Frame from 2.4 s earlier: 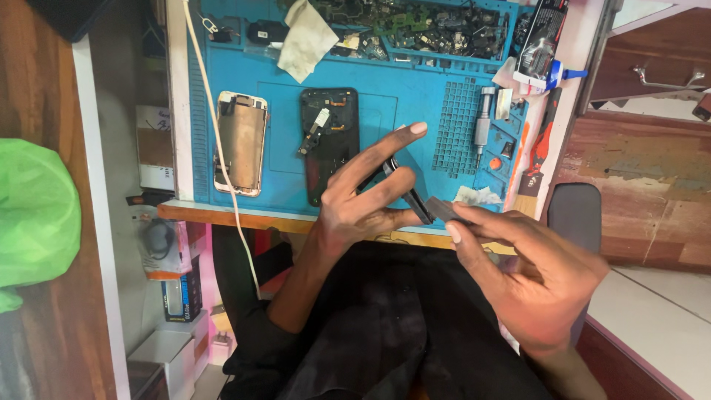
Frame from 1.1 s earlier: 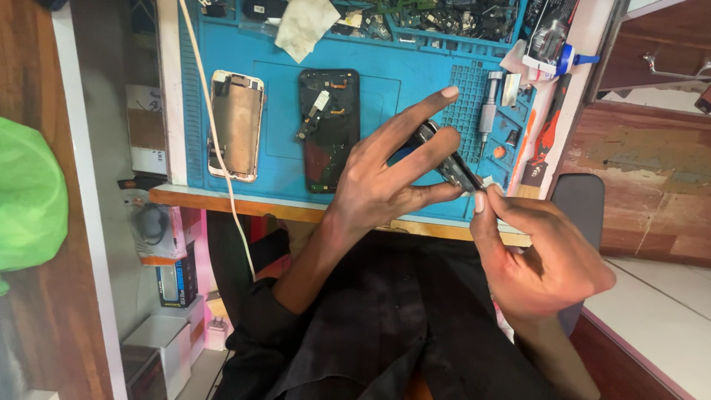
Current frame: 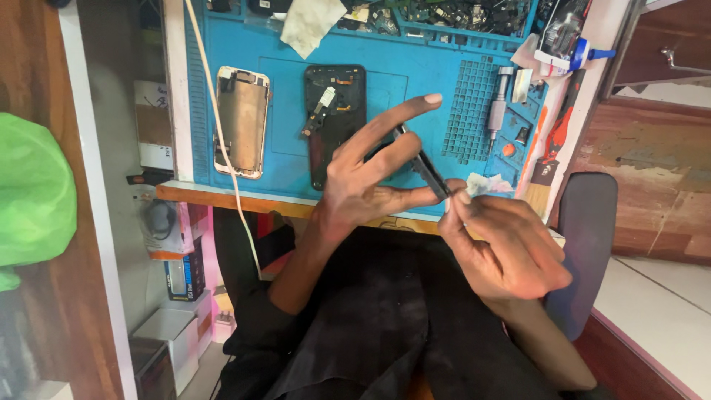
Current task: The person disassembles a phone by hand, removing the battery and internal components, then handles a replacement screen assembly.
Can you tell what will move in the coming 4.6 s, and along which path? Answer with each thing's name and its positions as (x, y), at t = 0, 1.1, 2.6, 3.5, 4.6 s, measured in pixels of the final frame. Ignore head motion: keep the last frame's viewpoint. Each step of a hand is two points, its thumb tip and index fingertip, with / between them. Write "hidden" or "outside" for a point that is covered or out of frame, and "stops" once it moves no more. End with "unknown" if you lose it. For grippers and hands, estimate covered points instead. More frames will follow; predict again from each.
black phone body with circuit board and battery: (420, 164) (410, 183) (404, 195) (404, 194) (355, 335)
phone screen assembly with silver back and blue sticker: (425, 162) (416, 182) (413, 185) (415, 185) (371, 352)
thin metal pry blade: (452, 197) (439, 208) (422, 235) (438, 232) hidden
left hand: (457, 186)/(416, 145) (444, 205)/(399, 157) (393, 202)/(410, 173) (423, 215)/(396, 202) outside/(388, 320)
right hand: (450, 195)/(465, 197) (436, 207)/(449, 206) (429, 247)/(449, 239) (455, 243)/(468, 220) (445, 293)/(445, 274)

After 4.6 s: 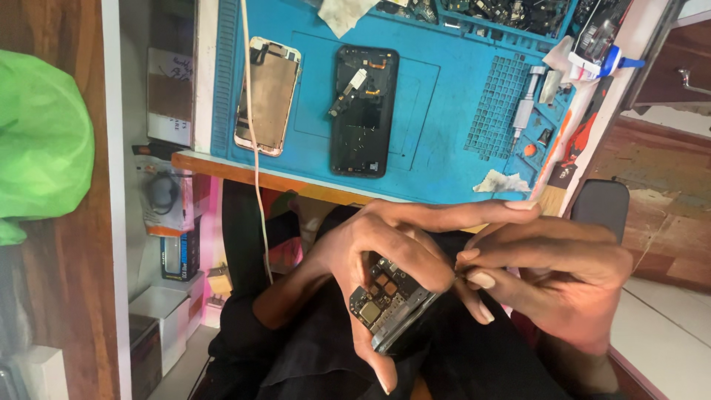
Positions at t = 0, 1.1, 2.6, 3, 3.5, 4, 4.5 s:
black phone body with circuit board and battery: (394, 298) (407, 281) (397, 260) (398, 256) (400, 253) (417, 144) (419, 134)
phone screen assembly with silver back and blue sticker: (411, 316) (423, 292) (409, 264) (410, 260) (410, 257) (433, 149) (433, 142)
left hand: (374, 374)/(437, 280) (405, 355)/(452, 280) (405, 320)/(444, 250) (409, 316)/(436, 256) (413, 303)/(450, 241) (436, 193)/(458, 136) (431, 183)/(471, 122)
right hand: (481, 266)/(481, 248) (479, 230)/(469, 225) (453, 241)/(460, 221) (445, 246)/(445, 226) (459, 234)/(455, 214) (506, 116)/(467, 108) (494, 95)/(466, 101)

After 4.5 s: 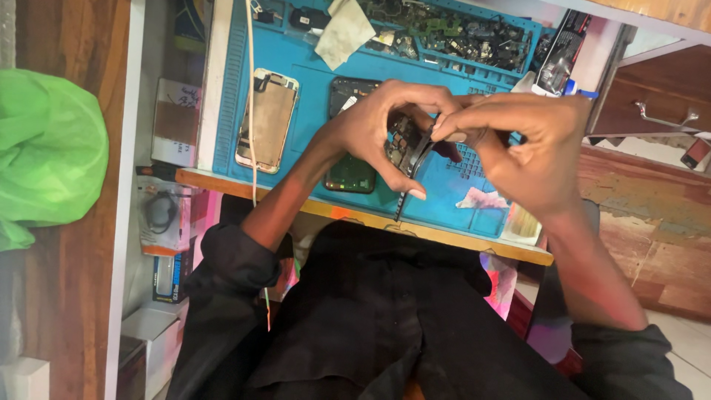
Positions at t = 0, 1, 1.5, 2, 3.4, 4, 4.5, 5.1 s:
black phone body with circuit board and battery: (409, 149) (414, 154) (415, 155) (416, 148) (430, 157) (419, 157) (418, 165) (423, 170)
phone screen assembly with silver back and blue sticker: (421, 156) (427, 164) (429, 166) (433, 155) (451, 160) (435, 159) (428, 165) (433, 170)
thin metal pry blade: hidden hidden hidden hidden (467, 154) (449, 140) (439, 165) (443, 174)
left hand: (421, 192)/(453, 138) (425, 199)/(470, 139) (426, 206)/(470, 145) (434, 197)/(472, 129) (457, 139)/(426, 109) (429, 127)/(413, 105) (424, 152)/(423, 113) (429, 179)/(436, 139)
right hand: (470, 114)/(446, 117) (471, 138)/(440, 134) (481, 150)/(441, 149) (489, 167)/(451, 159) (474, 162)/(489, 135) (464, 149)/(470, 133) (454, 176)/(464, 160) (454, 188)/(467, 172)

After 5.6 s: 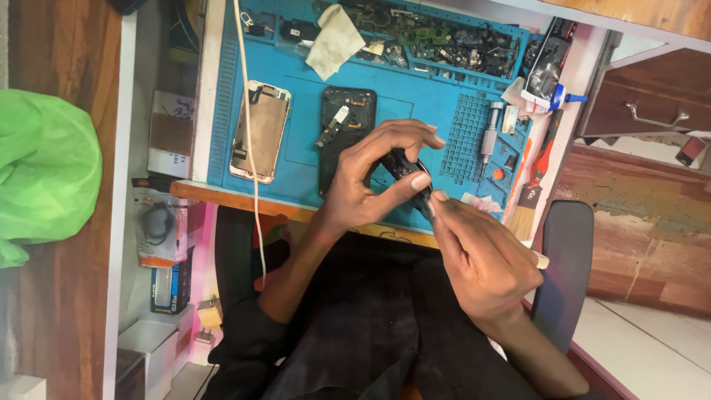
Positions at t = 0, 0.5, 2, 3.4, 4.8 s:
black phone body with circuit board and battery: (409, 178) (420, 190) (410, 184) (395, 179) (384, 222)
phone screen assembly with silver back and blue sticker: (422, 178) (439, 183) (436, 176) (433, 165) (484, 152)
left hand: (429, 177)/(415, 162) (452, 185)/(448, 154) (440, 175)/(435, 160) (422, 166)/(424, 152) (439, 264)/(409, 255)
right hand: (437, 204)/(443, 193) (452, 220)/(453, 202) (439, 207)/(445, 200) (428, 184)/(431, 147) (486, 158)/(487, 163)

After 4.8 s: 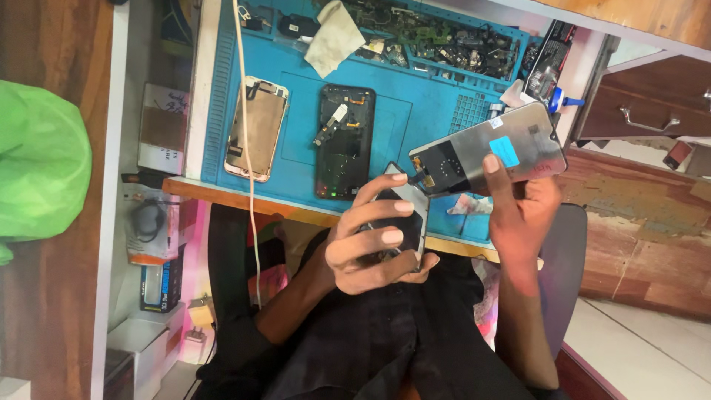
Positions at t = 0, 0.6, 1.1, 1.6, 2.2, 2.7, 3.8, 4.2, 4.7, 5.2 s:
black phone body with circuit board and battery: (397, 220) (384, 244) (417, 193) (478, 177) (506, 167) (376, 164) stops
phone screen assembly with silver back and blue sticker: (489, 152) (531, 133) (534, 150) (533, 172) (541, 197) (525, 194) (448, 203) (438, 202) (405, 215) (363, 185)
left hand: (447, 263)/(416, 254) (414, 281)/(385, 268) (366, 122)/(376, 127) (419, 79)/(411, 98) (469, 94)/(441, 82) (431, 116)/(432, 82) (404, 162)/(408, 149) (408, 184)/(399, 158) (418, 220)/(404, 187) (237, 175)/(298, 128)
right hand: (491, 158)/(491, 163) (553, 137)/(567, 107) (526, 184)/(569, 117) (532, 205)/(569, 123) (558, 211)/(572, 137) (544, 200)/(550, 145) (477, 191)/(459, 160) (471, 202)/(450, 169) (433, 194)/(422, 180) (418, 217)/(419, 209)

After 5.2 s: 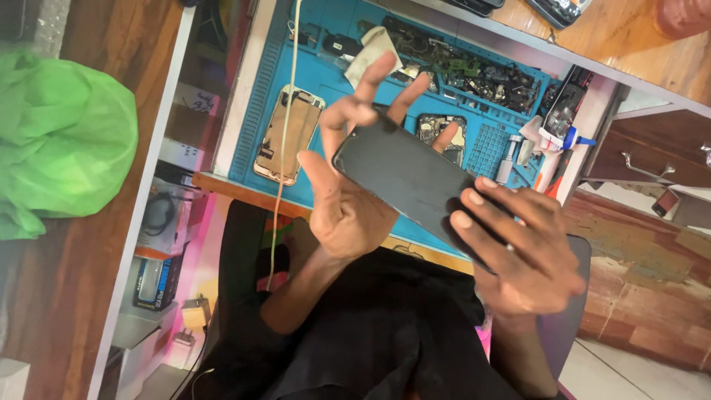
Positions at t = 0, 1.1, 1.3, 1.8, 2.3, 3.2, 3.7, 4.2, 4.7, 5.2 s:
phone screen assembly with silver back and blue sticker: (413, 182) (410, 196) (404, 174) (397, 170) (373, 179) (387, 162) (411, 175) (434, 171) (429, 176) (437, 185)
left hand: (307, 158)/(368, 122) (331, 94)/(430, 95) (317, 68)/(396, 92) (300, 63)/(386, 83) (211, 125)/(300, 66) (287, 80)/(437, 19) (329, 81)/(455, 99) (396, 120)/(439, 79) (471, 173)/(436, 99) (476, 175)/(433, 71)
right hand: (453, 220)/(457, 212) (436, 306)/(496, 186) (446, 290)/(501, 178) (456, 269)/(492, 181) (447, 236)/(460, 196) (390, 264)/(413, 237) (471, 219)/(471, 180) (479, 226)/(493, 204) (469, 220)/(476, 200) (462, 209)/(454, 195)

